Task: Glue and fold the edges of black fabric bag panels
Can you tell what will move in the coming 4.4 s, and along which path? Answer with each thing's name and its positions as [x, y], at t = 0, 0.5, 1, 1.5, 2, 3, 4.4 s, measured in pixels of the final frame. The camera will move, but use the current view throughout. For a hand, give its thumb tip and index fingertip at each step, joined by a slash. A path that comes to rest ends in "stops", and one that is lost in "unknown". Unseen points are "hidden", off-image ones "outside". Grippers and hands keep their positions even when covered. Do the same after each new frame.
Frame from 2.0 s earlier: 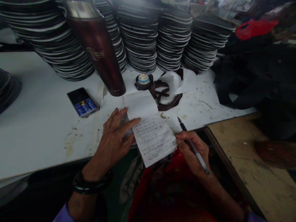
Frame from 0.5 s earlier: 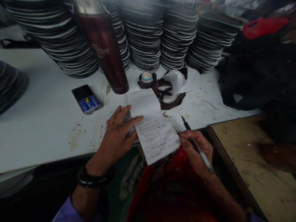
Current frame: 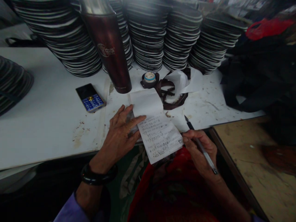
black and clear pen: [201, 145] [201, 145] [200, 145] [201, 144] [202, 144] [206, 133] [205, 142]
right hand: [183, 139]/[185, 138] [183, 139]/[185, 139] [183, 139]/[184, 138] [184, 139]/[184, 139] [184, 139]/[183, 138] [185, 128]/[187, 126] [185, 135]/[186, 134]

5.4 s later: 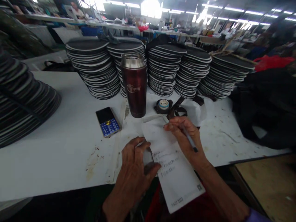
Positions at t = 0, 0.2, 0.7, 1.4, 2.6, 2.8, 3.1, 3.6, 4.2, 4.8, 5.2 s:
black and clear pen: [187, 134] [177, 145] [174, 139] [171, 126] [170, 128] [170, 129] [171, 128] [171, 128] [172, 128] [174, 127] [173, 125]
white paper notepad: [169, 159] [172, 159] [169, 155] [164, 148] stops
left hand: [155, 162]/[149, 144] [156, 163]/[150, 141] [154, 163]/[160, 146] [155, 165]/[156, 143] [161, 160]/[156, 141] [161, 161]/[156, 141] [159, 159]/[155, 141] stops
right hand: [170, 128]/[170, 123] [165, 148]/[159, 137] [164, 141]/[159, 131] [155, 128]/[155, 126] [154, 129]/[154, 129] [155, 129]/[154, 130] [155, 128]/[155, 129] [156, 129]/[155, 129] [156, 129]/[156, 129] [158, 128]/[158, 128] [157, 128]/[158, 125]

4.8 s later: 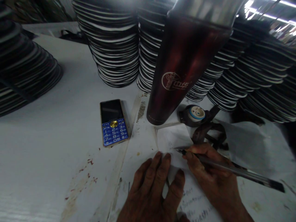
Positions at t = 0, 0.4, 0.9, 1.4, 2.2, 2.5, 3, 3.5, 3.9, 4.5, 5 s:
black and clear pen: [227, 168] [224, 163] [232, 161] [215, 148] [219, 142] [220, 142] [217, 153] [215, 153] [216, 150] [213, 153] [211, 154]
left hand: [180, 204]/[181, 174] [182, 208]/[180, 174] [185, 218]/[182, 175] [184, 214]/[181, 175] [182, 210]/[182, 174] [183, 213]/[181, 175] [172, 200]/[181, 175] [175, 202]/[181, 174] [171, 197]/[181, 174] unknown
right hand: [189, 153]/[189, 154] [188, 153]/[188, 148] [198, 152]/[196, 145] [185, 141]/[185, 144] [192, 134]/[191, 141] [192, 133]/[191, 140] [181, 145]/[182, 149] [180, 145]/[181, 149] [185, 143]/[185, 147] [179, 146]/[179, 150] [178, 147]/[179, 152]

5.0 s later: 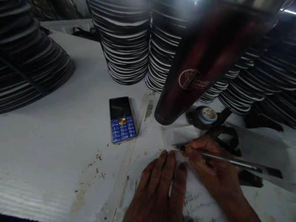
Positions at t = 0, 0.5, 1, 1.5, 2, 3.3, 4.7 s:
black and clear pen: [227, 160] [227, 160] [227, 160] [228, 160] [227, 161] [225, 160] outside
left hand: [190, 215]/[183, 168] [189, 214]/[184, 170] [190, 214]/[183, 169] [191, 215]/[183, 169] [188, 211]/[184, 168] [185, 204]/[184, 168] [183, 218]/[189, 174]
right hand: [189, 149]/[189, 154] [189, 149]/[189, 155] [189, 147]/[189, 152] [189, 148]/[189, 151] [188, 148]/[189, 154] [191, 149]/[191, 154] [231, 145]/[218, 132]

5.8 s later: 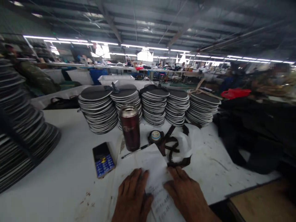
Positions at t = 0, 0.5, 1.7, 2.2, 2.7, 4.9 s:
left hand: [147, 193]/[148, 173] [138, 184]/[132, 163] unknown
right hand: [171, 182]/[167, 170] [165, 173]/[166, 162] unknown

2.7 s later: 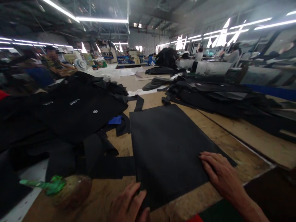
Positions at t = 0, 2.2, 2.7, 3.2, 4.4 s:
black fabric strap: [139, 103] [139, 103] [139, 103] [136, 106] [132, 124]

